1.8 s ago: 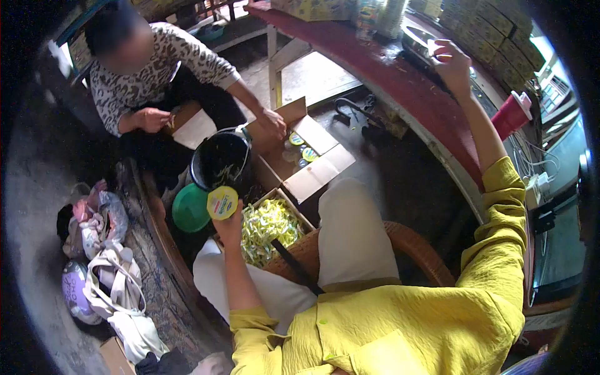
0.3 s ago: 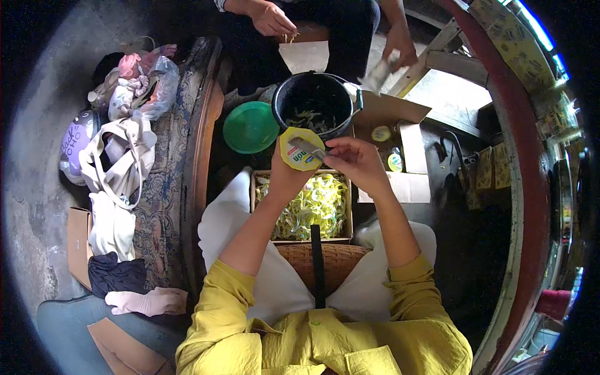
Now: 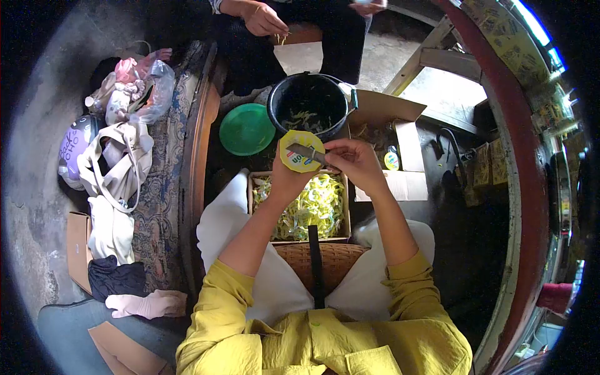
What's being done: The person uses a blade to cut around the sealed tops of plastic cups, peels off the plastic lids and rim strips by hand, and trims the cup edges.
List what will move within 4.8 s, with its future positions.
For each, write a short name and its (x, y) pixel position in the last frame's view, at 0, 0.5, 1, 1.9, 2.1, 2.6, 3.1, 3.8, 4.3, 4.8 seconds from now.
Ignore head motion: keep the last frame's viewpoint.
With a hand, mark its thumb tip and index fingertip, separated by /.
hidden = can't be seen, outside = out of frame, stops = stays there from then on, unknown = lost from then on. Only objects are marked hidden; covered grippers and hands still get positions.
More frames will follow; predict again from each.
clear plastic lemon drink cup with yellow rim: (301, 153) (304, 154) (305, 156) (271, 140) (276, 140) (292, 146) (291, 144) (278, 139) (297, 149) (308, 154)
metal cutter blade: (310, 154) (316, 156) (314, 156) (289, 141) (293, 141) (305, 149) (306, 148) (294, 142) (313, 154) (325, 153)
left hand: (320, 166)/(302, 140) (326, 168)/(306, 139) (328, 171)/(310, 142) (298, 149)/(273, 128) (300, 150)/(276, 126) (315, 160)/(292, 133) (314, 157)/(291, 131) (303, 151)/(277, 127) (318, 164)/(297, 134) (328, 173)/(308, 138)
right hand: (327, 157)/(325, 150) (330, 149)/(330, 145) (322, 160)/(321, 151) (329, 204)/(322, 188) (331, 195)/(328, 185) (334, 169)/(328, 154) (327, 181)/(330, 175) (330, 201)/(317, 194) (341, 150)/(339, 147) (337, 169)/(336, 144)

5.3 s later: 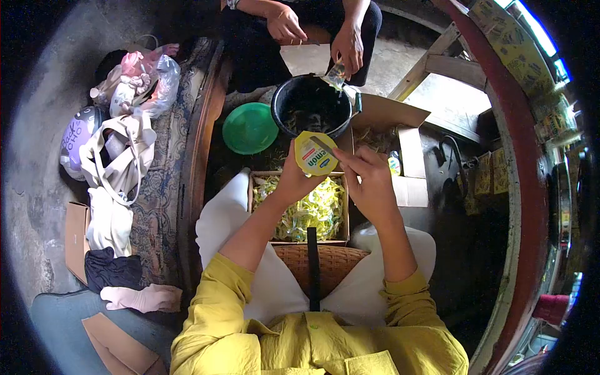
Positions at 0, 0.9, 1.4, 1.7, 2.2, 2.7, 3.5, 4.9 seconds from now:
clear plastic lemon drink cup with yellow rim: (314, 156) (318, 157) (319, 159) (321, 159) (316, 155) (318, 160) (325, 172) (327, 173)
metal cutter blade: (327, 150) (325, 151) (326, 153) (328, 154) (332, 160) (342, 161) (338, 167) (344, 167)
left hand: (329, 173)/(315, 141) (333, 176)/(320, 141) (332, 177)/(319, 142) (332, 178)/(322, 144) (329, 175)/(315, 141) (327, 181)/(320, 141) (328, 196)/(331, 156) (330, 197)/(331, 158)
right hand: (348, 169)/(337, 153) (346, 173)/(334, 155) (346, 170)/(332, 157) (347, 173)/(335, 158) (349, 174)/(338, 162) (372, 170)/(356, 162) (359, 174)/(343, 171) (361, 179)/(348, 172)

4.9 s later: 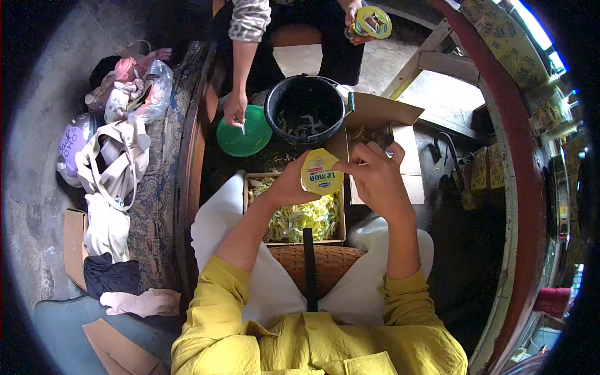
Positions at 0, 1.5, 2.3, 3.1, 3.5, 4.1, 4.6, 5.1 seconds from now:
clear plastic lemon drink cup with yellow rim: (320, 172) (314, 161) (294, 125) (296, 126) (299, 116) (294, 129) (295, 122) (297, 119)
metal cutter blade: (336, 166) (382, 132) (407, 115) (405, 115) (406, 115) (408, 117) stops
left hand: (323, 197)/(323, 158) (320, 183)/(313, 145) (311, 118)/(297, 118) (309, 131)/(298, 126) (305, 129)/(289, 109) (295, 138)/(287, 121) stops
right hand: (353, 178)/(340, 171) (390, 148)/(393, 132) (410, 134)/(418, 122) (407, 132)/(417, 122) (408, 133)/(417, 122) (411, 134)/(420, 123) stops

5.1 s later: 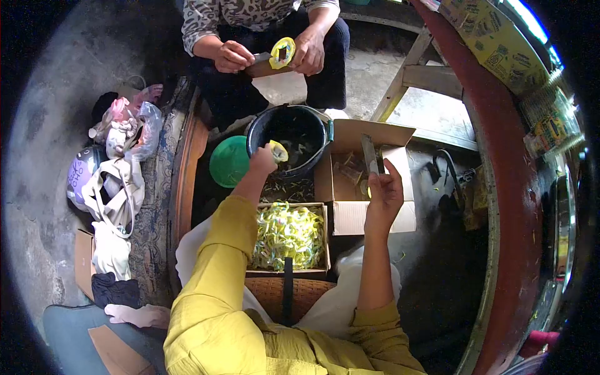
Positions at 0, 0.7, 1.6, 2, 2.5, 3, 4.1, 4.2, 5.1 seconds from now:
clear plastic lemon drink cup with yellow rim: (277, 153) (276, 170) (249, 238) (252, 236) (255, 236) (253, 238) (263, 246) (264, 248) (262, 236)
metal cutter blade: (370, 157) (370, 157) (262, 233) (265, 229) (267, 231) (266, 232) (275, 243) (277, 242) (275, 232)
left hand: (275, 168)/(268, 151) (280, 175)/(273, 151) (261, 256)/(246, 224) (258, 251)/(247, 224) (260, 247)/(245, 220) (261, 251)/(247, 226) (271, 270)/(268, 235) (272, 273)/(270, 239) (273, 254)/(261, 219)
right hand: (370, 176)/(384, 163) (362, 181)/(370, 166) (285, 237)/(278, 233) (288, 234)/(279, 229) (290, 239)/(279, 234) (291, 235)/(282, 232) (296, 236)/(278, 226) (296, 236)/(278, 226) (299, 232)/(280, 217)

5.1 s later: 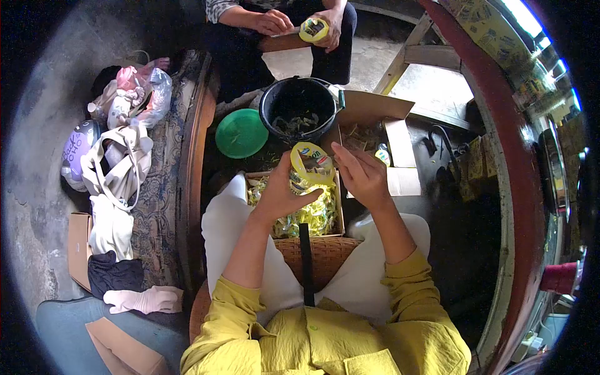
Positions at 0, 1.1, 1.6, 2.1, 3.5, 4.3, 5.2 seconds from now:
clear plastic lemon drink cup with yellow rim: (307, 172) (312, 183) (308, 171) (307, 174) (311, 181) (315, 183) (316, 189)
metal cutter blade: (324, 162) (327, 172) (321, 163) (319, 163) (319, 170) (326, 170) (322, 178)
left hand: (319, 189)/(306, 154) (318, 211)/(319, 173) (318, 189)/(306, 153) (318, 194)/(310, 159) (318, 203)/(317, 168) (321, 207)/(316, 163) (322, 217)/(325, 180)
right hand: (345, 164)/(335, 142) (345, 159)/(340, 149) (346, 163)/(339, 159) (346, 164)/(339, 159) (344, 169)/(338, 162) (346, 169)/(338, 162) (340, 173)/(339, 169)

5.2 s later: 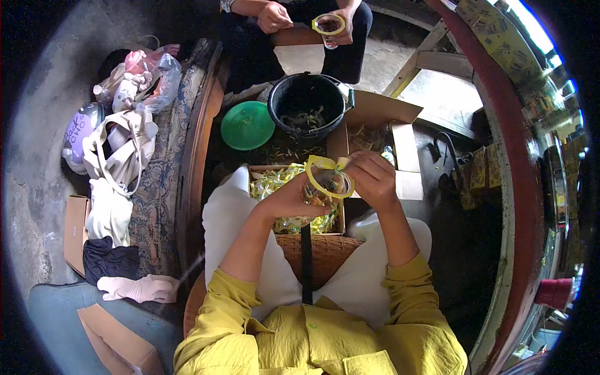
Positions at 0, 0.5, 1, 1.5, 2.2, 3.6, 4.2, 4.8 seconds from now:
clear plastic lemon drink cup with yellow rim: (324, 186) (313, 213) (313, 218) (313, 222) (313, 234) (315, 205) (304, 201) (271, 158)
metal cutter blade: (331, 175) (325, 185) (326, 186) (326, 190) (329, 188) (332, 182) (334, 182) (313, 213)
yellow plastic lid film piece: hidden (341, 180) (345, 190) (345, 197) (331, 205) (339, 177) (354, 174) hidden
left hand: (329, 215)/(333, 177) (309, 223)/(340, 212) (301, 220)/(340, 222) (292, 217)/(330, 231) (291, 216)/(327, 249) (301, 164)/(343, 197) (300, 175)/(331, 189) (280, 166)/(282, 144)
right hand: (350, 172)/(349, 168) (340, 181)/(341, 172) (339, 188)/(341, 175) (336, 187)/(336, 180) (333, 194)/(332, 185) (347, 180)/(344, 168) (358, 174)/(358, 166) (325, 211)/(313, 202)

